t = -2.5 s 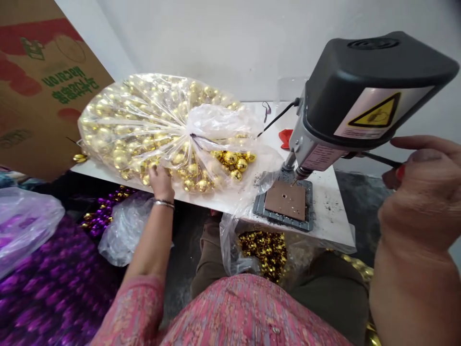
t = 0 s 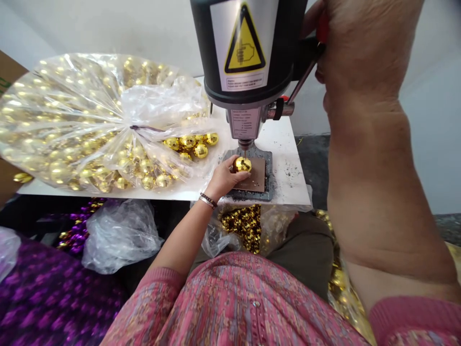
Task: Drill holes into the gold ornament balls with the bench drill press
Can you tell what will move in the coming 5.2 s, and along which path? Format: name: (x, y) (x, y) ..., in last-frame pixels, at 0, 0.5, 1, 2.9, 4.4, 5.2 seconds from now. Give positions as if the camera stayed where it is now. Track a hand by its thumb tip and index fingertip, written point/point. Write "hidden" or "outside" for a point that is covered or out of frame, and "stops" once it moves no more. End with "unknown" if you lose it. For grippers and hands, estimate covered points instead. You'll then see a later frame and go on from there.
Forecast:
drill press feed lever with red grip: hidden (304, 103) (288, 124) (295, 109) hidden (294, 122)
gold ornament ball: hidden hidden hidden (203, 150) (245, 166) (248, 167)
left hand: (249, 174)/(243, 158) (252, 177)/(248, 159) (253, 176)/(251, 161) (210, 150)/(197, 148) (246, 176)/(244, 157) (250, 177)/(248, 157)

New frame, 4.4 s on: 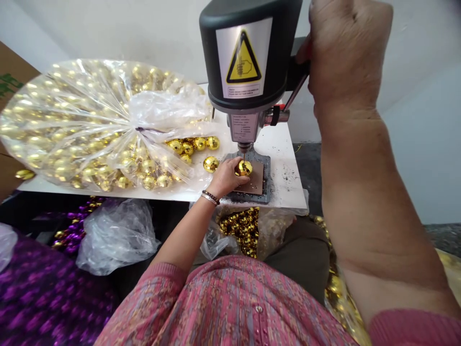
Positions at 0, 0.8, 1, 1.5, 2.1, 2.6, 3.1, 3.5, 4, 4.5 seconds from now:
drill press feed lever with red grip: hidden (289, 128) (289, 129) (286, 138) (307, 104) (299, 109) (306, 99) (304, 101) (292, 122) (292, 135)
gold ornament ball: (244, 169) (248, 171) (248, 170) (249, 170) (250, 202) hidden hidden hidden hidden hidden
gold ornament ball: (210, 164) (210, 164) (210, 164) (210, 164) (210, 164) (214, 166) (235, 167) (245, 170) stops
left hand: (245, 179)/(244, 160) (249, 180)/(248, 161) (248, 180)/(248, 161) (250, 181)/(249, 164) (244, 192)/(238, 174) (222, 166)/(216, 162) (244, 172)/(238, 164) (247, 179)/(247, 162) (250, 181)/(248, 160) (251, 181)/(250, 163)

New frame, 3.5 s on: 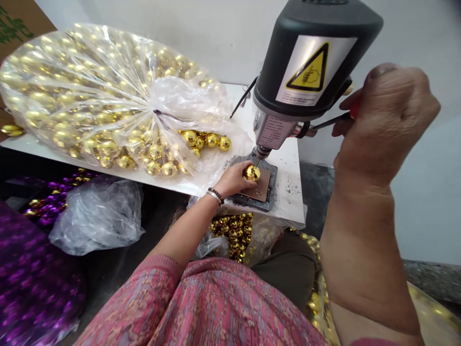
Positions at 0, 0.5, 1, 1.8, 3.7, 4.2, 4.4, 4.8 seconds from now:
drill press feed lever with red grip: (334, 120) (322, 137) (316, 149) (334, 125) hidden (331, 105) (331, 104) (326, 132)
gold ornament ball: (252, 174) (254, 174) (254, 175) (250, 187) hidden hidden hidden hidden
gold ornament ball: (224, 143) (224, 143) (224, 143) (224, 143) (240, 172) (249, 172) (251, 174) (253, 174)
left hand: (251, 183)/(255, 167) (254, 185)/(255, 165) (255, 186)/(257, 168) (255, 199)/(253, 182) (248, 175)/(243, 168) (252, 180)/(250, 165) (252, 184)/(252, 164) (252, 185)/(251, 164)
right hand: (372, 67)/(348, 100) (335, 130)/(335, 147) (316, 156)/(310, 162) (368, 88)/(345, 110) unknown

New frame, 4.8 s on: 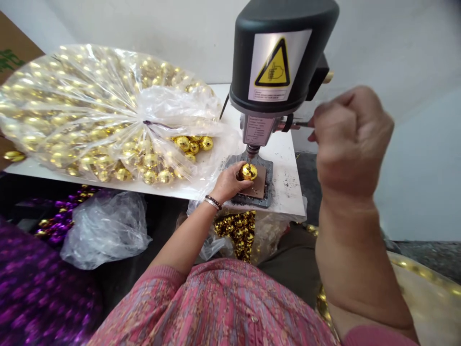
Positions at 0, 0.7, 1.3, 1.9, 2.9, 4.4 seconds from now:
drill press feed lever with red grip: (308, 124) (299, 141) (315, 118) (310, 122) (316, 108) (316, 108)
gold ornament ball: (249, 172) (250, 172) (248, 189) hidden hidden hidden
gold ornament ball: hidden hidden hidden hidden (223, 168) (248, 172)
left hand: (249, 183)/(247, 162) (250, 183)/(249, 165) (251, 198)/(248, 177) (191, 151)/(188, 144) (221, 152)/(223, 164) (253, 182)/(251, 168)
right hand: (320, 104)/(324, 123) (300, 153)/(295, 157) (347, 75)/(325, 105) (345, 90)/(323, 116) (344, 52)/(334, 92) (341, 45)/(351, 81)

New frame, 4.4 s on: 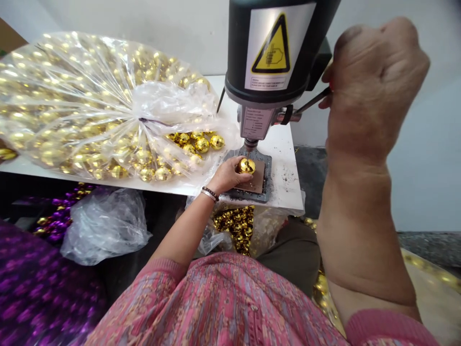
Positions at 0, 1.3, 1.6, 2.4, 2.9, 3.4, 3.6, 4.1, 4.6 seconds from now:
drill press feed lever with red grip: (316, 99) (297, 134) (316, 107) (313, 109) (317, 87) (314, 88) (314, 89) (302, 120) (295, 127)
gold ornament ball: (246, 167) (249, 167) (245, 179) hidden hidden hidden hidden hidden hidden
gold ornament ball: hidden hidden hidden hidden (233, 163) (244, 167) (247, 168) stops
left hand: (251, 177)/(249, 163) (253, 177)/(250, 167) (249, 192)/(248, 173) (211, 153)/(209, 139) (235, 161)/(230, 158) (246, 176)/(246, 160) (247, 179)/(248, 163) stops
right hand: (344, 28)/(354, 69) (313, 146)/(302, 149) (372, 44)/(336, 86) (348, 57)/(333, 92) outside/(338, 36) outside/(333, 28) (343, 6)/(336, 39) (315, 85)/(310, 136) (298, 126)/(302, 154)

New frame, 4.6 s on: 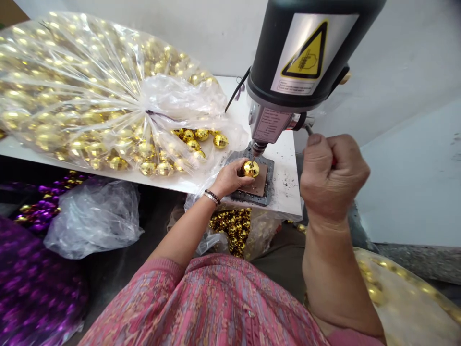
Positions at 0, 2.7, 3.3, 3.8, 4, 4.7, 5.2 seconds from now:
drill press feed lever with red grip: (310, 132) (330, 95) (331, 98) (314, 134) (312, 136) (312, 137) (322, 121)
gold ornament ball: (220, 140) (243, 168) (250, 169) (250, 169) (251, 170) (251, 170) (248, 196)
left hand: (251, 180)/(252, 163) (247, 176)/(245, 162) (251, 179)/(252, 160) (250, 180)/(252, 161) (250, 180)/(252, 164) (252, 180)/(253, 164) (216, 159)/(221, 152)
right hand: (314, 131)/(312, 159) (358, 13)/(346, 49) (363, 15)/(348, 57) (319, 133)/(309, 150) (321, 142)/(307, 154) (328, 140)/(312, 149) (368, 75)/(336, 121)

